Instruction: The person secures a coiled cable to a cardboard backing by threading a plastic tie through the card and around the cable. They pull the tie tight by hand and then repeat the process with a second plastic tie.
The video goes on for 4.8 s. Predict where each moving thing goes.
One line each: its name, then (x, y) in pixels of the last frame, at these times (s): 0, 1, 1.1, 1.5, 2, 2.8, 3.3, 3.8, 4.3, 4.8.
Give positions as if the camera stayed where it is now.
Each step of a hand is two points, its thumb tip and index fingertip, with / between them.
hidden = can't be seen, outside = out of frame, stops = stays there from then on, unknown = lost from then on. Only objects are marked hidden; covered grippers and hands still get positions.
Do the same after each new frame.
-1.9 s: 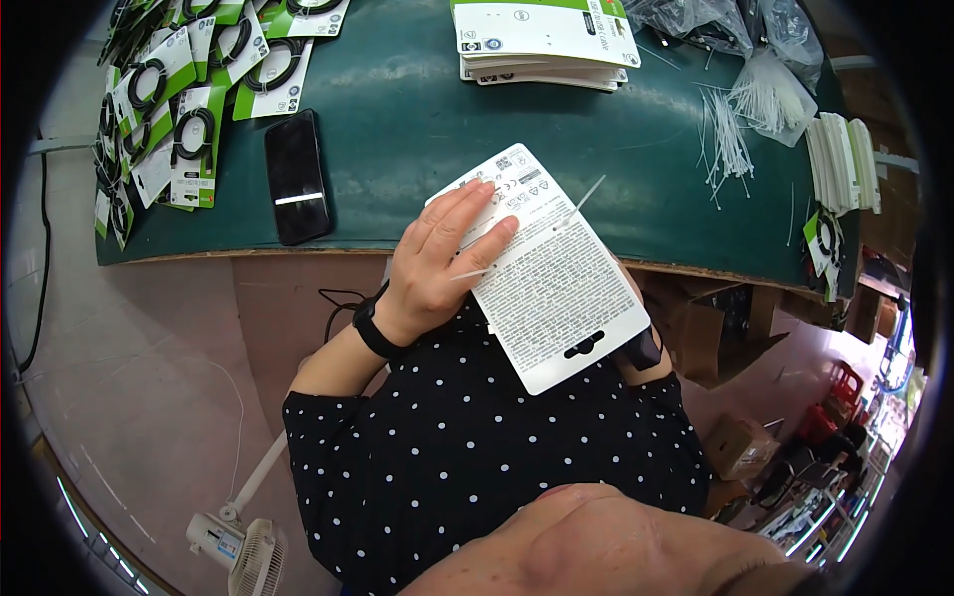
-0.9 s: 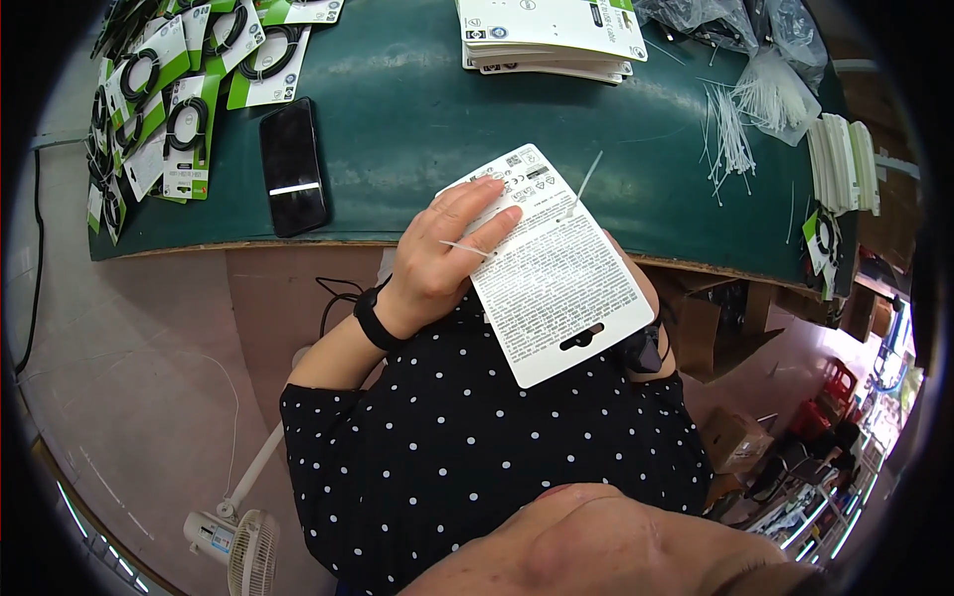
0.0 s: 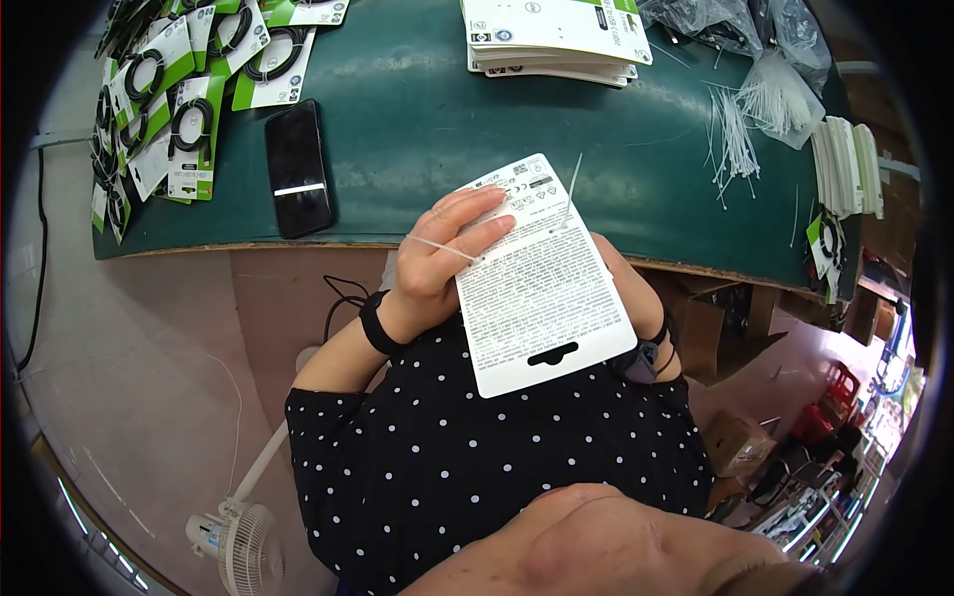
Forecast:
green and white cardboard backing card: (534, 277) (538, 275) (539, 279) (536, 278) (501, 296) (512, 331) (516, 336) (515, 331) (466, 144) (455, 140)
coiled black USB-C cable: hidden hidden hidden hidden hidden hidden hidden hidden (461, 144) (444, 132)
left hand: (510, 255)/(511, 217) (508, 260)/(514, 219) (510, 265)/(518, 225) (510, 267)/(519, 227) (504, 284)/(513, 240) (511, 317)/(532, 289) unknown
right hand: (540, 303)/(524, 252) (539, 294)/(524, 243) (538, 293)/(523, 243) (537, 297)/(521, 247) (596, 219)/(589, 203) (548, 243)/(550, 234) (554, 253)/(557, 241) (552, 244)/(555, 234) (530, 211)/(510, 182) (522, 197)/(510, 181)

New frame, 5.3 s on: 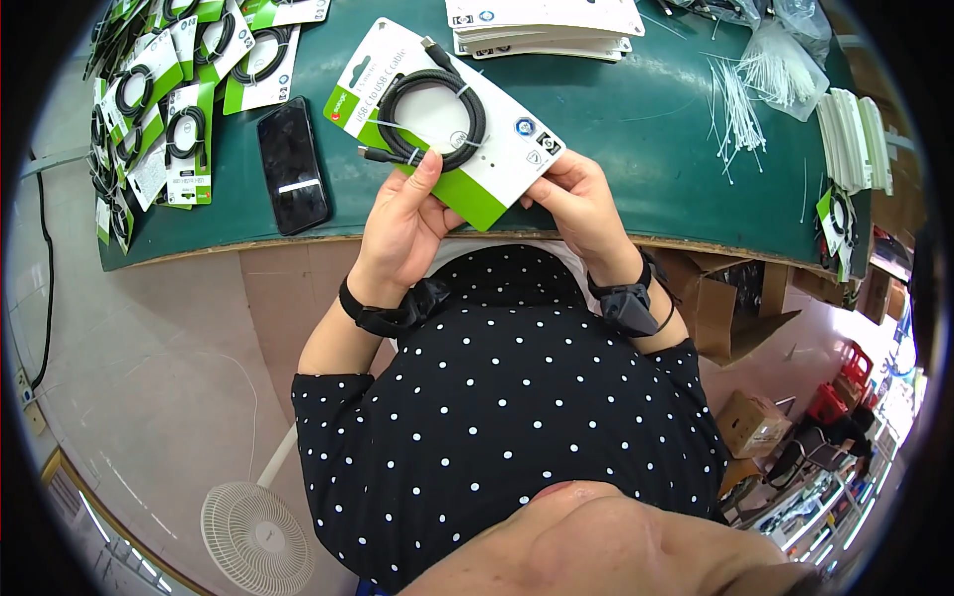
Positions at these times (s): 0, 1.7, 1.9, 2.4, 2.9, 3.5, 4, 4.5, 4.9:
green and white cardboard backing card: (443, 124) (479, 139) (472, 137) (465, 137) (461, 136) (468, 142) (470, 146) (451, 115) (486, 113)
coiled black USB-C cable: (431, 119) (479, 133) (476, 134) (473, 136) (472, 137) (476, 141) (476, 145) (476, 134) (495, 144)
white plastic zip tie: hidden (467, 151) (468, 149) (478, 165) (480, 162) (483, 167) (482, 169) (495, 167) (506, 173)
left hand: (423, 153)/(451, 136) (483, 190)/(495, 176) (472, 179)/(486, 172) (468, 173)/(484, 165) (465, 170)/(480, 163) (466, 173)/(484, 170) (466, 176)/(482, 174) (471, 188)/(468, 166) (472, 189)/(472, 158)
right hand: (520, 180)/(502, 162) (483, 171)/(494, 160) (481, 169)/(491, 158) (484, 164)/(493, 156) (486, 168)/(493, 160) (490, 176)/(491, 167) (493, 179)/(490, 168) (508, 185)/(496, 175) (524, 151)/(491, 184)

